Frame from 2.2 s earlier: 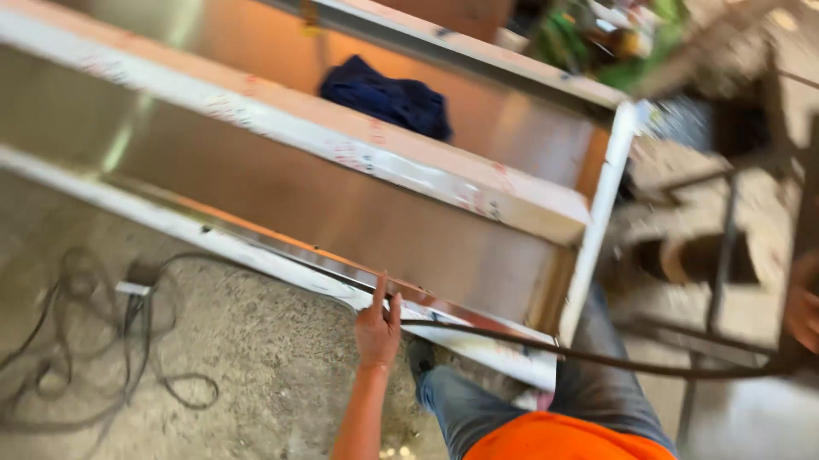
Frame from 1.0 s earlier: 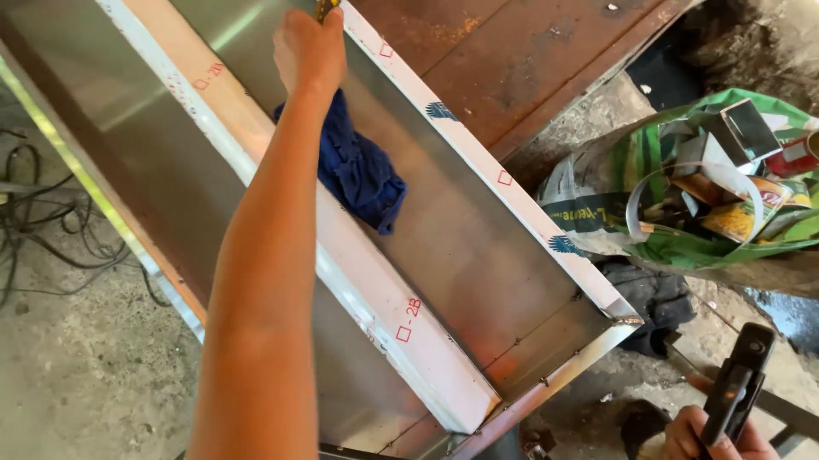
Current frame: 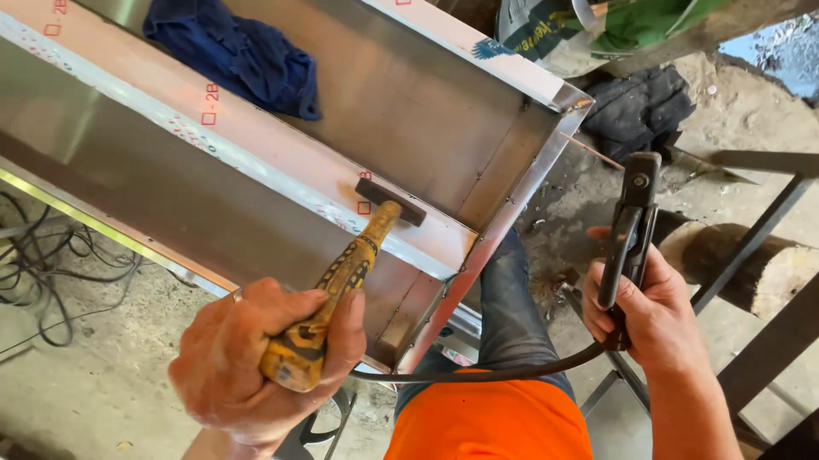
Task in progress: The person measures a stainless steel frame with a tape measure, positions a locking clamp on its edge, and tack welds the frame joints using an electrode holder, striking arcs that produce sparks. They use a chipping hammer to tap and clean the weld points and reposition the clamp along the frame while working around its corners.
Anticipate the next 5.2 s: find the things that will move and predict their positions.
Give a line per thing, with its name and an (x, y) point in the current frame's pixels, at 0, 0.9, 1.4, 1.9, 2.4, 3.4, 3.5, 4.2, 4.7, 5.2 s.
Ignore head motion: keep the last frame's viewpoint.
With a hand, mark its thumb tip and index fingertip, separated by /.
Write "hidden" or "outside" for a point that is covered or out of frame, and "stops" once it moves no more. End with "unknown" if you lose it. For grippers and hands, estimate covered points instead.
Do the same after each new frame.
yellow-handled chipping hammer: (348, 275) (414, 256) (424, 245) (417, 214) (403, 201) (408, 195) (408, 193) (405, 190) (401, 178) (399, 173)
black welding electrode holder with cable: (628, 243) (617, 234) (588, 231) (557, 234) (524, 228) (516, 229) (514, 227) (513, 228) (512, 222) (513, 219)
left hand: (346, 282)/(299, 298) (406, 405)/(372, 376) (425, 385)/(418, 363) (429, 326)/(398, 316) (415, 321)/(398, 297) (428, 312)/(413, 288) (426, 315)/(411, 288) (428, 306)/(406, 284) (418, 287)/(400, 277) (446, 279)/(399, 273)
right hand: (605, 269)/(594, 235) (595, 266)/(583, 232) (587, 255)/(570, 226) (569, 245)/(563, 214) (539, 251)/(530, 210) (532, 255)/(526, 214) (534, 256)/(526, 213) (531, 255)/(527, 216) (533, 255)/(530, 216) (531, 247)/(528, 210)

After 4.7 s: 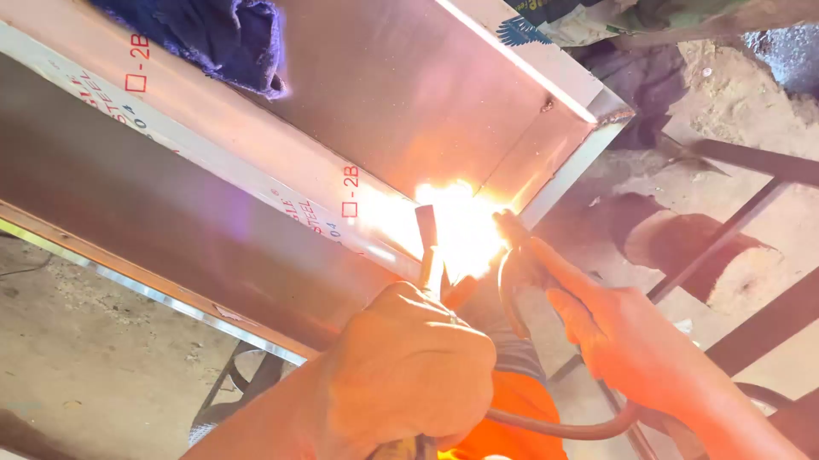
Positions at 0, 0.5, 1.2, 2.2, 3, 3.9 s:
left hand: (460, 455)/(429, 422) (502, 455)/(428, 417) (454, 454)/(418, 418) (473, 436)/(430, 420) (477, 436)/(449, 403) (516, 455)/(428, 425)
right hand: (548, 301)/(544, 247) (547, 293)/(544, 242) (532, 290)/(527, 238) (540, 294)/(531, 242) (532, 295)/(525, 242) (546, 302)/(542, 247)

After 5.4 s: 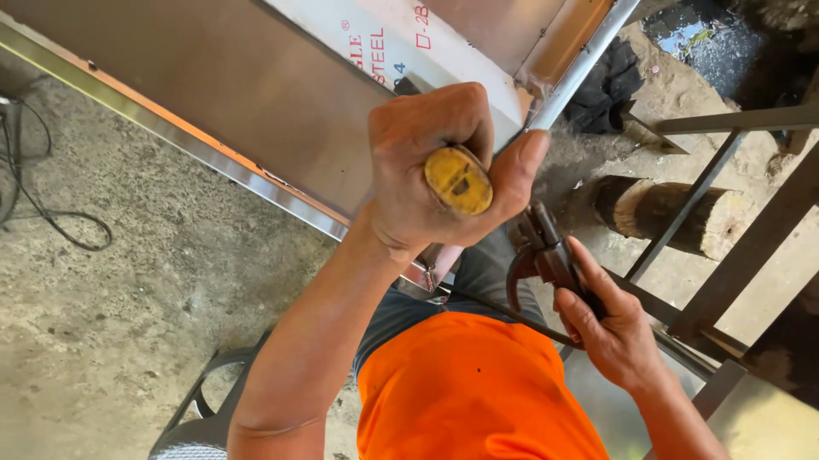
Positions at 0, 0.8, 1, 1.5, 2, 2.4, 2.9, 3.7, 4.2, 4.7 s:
yellow-handled chipping hammer: (454, 176) (514, 118) (520, 118) (537, 108) (558, 88) (437, 140) (448, 47) (433, 99) (491, 146) (520, 127)
black welding electrode holder with cable: (553, 262) (487, 243) (484, 240) (485, 232) (513, 237) (555, 240) (545, 247) (492, 244) (483, 209) (472, 209)
left hand: (536, 137)/(466, 167) (574, 56)/(500, 94) (579, 58)/(502, 95) (594, 51)/(513, 83) (623, 82)/(533, 84) (484, 129)/(451, 132) (481, 114)/(456, 135) (485, 128)/(462, 135) (487, 112)/(472, 129) (492, 116)/(471, 132)
right hand: (563, 297)/(574, 242) (492, 252)/(496, 221) (489, 245)/(497, 222) (487, 233)/(495, 213) (513, 253)/(519, 205) (556, 270)/(579, 226) (547, 278)/(573, 236) (507, 280)/(520, 228) (495, 251)/(506, 203) (483, 247)/(489, 198)

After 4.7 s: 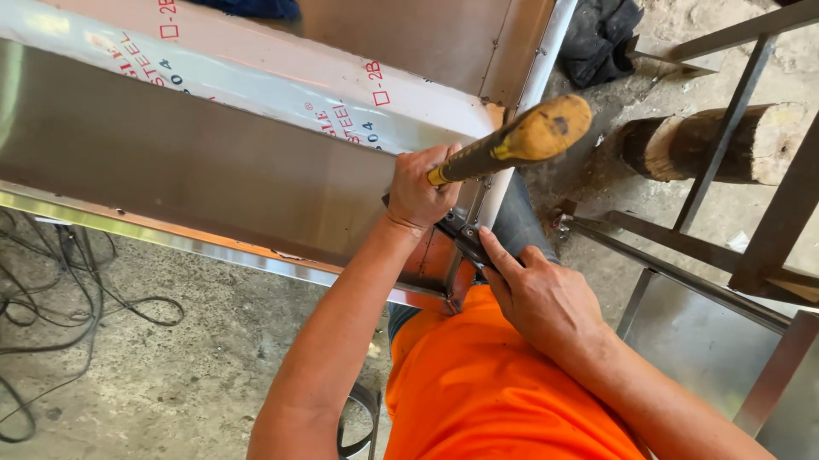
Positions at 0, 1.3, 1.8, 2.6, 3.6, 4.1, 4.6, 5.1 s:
yellow-handled chipping hammer: (493, 152) (498, 155) (495, 155) (495, 154) (498, 164) stops
black welding electrode holder with cable: (468, 243) (472, 235) (476, 241) (478, 231) (477, 230) (481, 235) (479, 233) (479, 227)
right hand: (488, 278)/(483, 226) (489, 264)/(484, 217) (499, 274)/(492, 223) (499, 261)/(493, 213) stops

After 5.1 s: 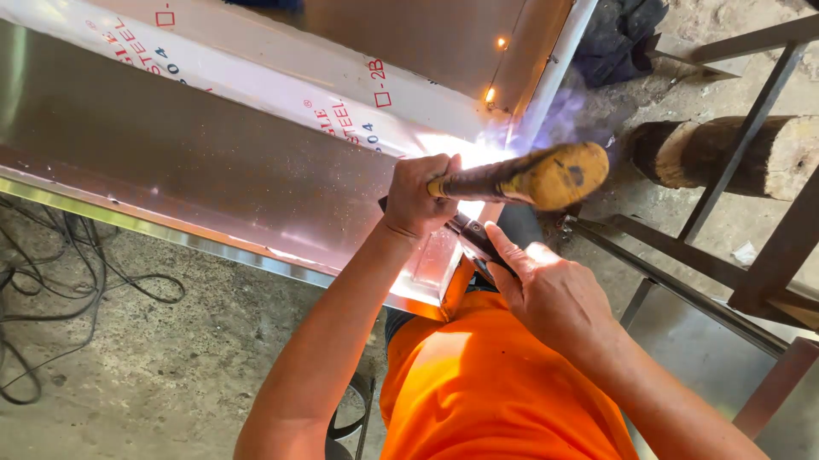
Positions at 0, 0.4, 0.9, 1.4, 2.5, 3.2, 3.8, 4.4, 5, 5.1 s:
yellow-handled chipping hammer: (496, 181) (494, 186) (493, 187) (493, 187) (405, 131) outside (272, 447) (158, 399) outside outside
black welding electrode holder with cable: (475, 240) (477, 248) (480, 241) (484, 248) (514, 235) (318, 252) (338, 244) (239, 178) outside outside
left hand: (463, 163)/(442, 182) (461, 161)/(442, 183) (461, 161)/(442, 183) (463, 160)/(450, 181) (411, 196)/(410, 201) outside (263, 457)/outside (173, 419)/(177, 425) outside outside
right hand: (496, 274)/(492, 226) (499, 278)/(491, 230) (499, 272)/(493, 226) (504, 278)/(500, 229) (505, 268)/(499, 266) (304, 258)/(318, 260) (323, 250)/(332, 254) (190, 133)/(205, 136) outside outside

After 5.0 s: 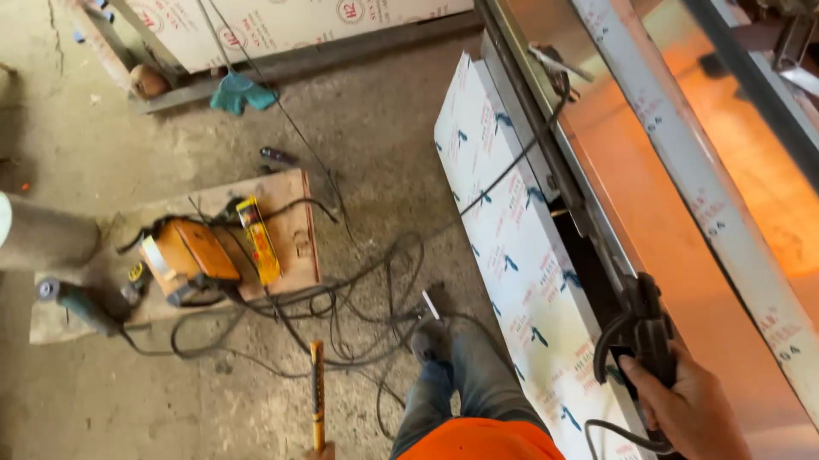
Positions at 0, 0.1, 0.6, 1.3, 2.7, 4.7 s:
yellow-handled chipping hammer: (319, 399) (304, 354) (301, 190) outside outside outside
black welding electrode holder with cable: (646, 342) (611, 298) (459, 78) outside outside outside
left hand: (330, 429)/(325, 444) (316, 392)/(312, 404) (312, 205)/(300, 218) outside outside outside
right hand: (627, 360)/(640, 368) (589, 314)/(602, 322) (455, 84)/(461, 89) outside outside outside

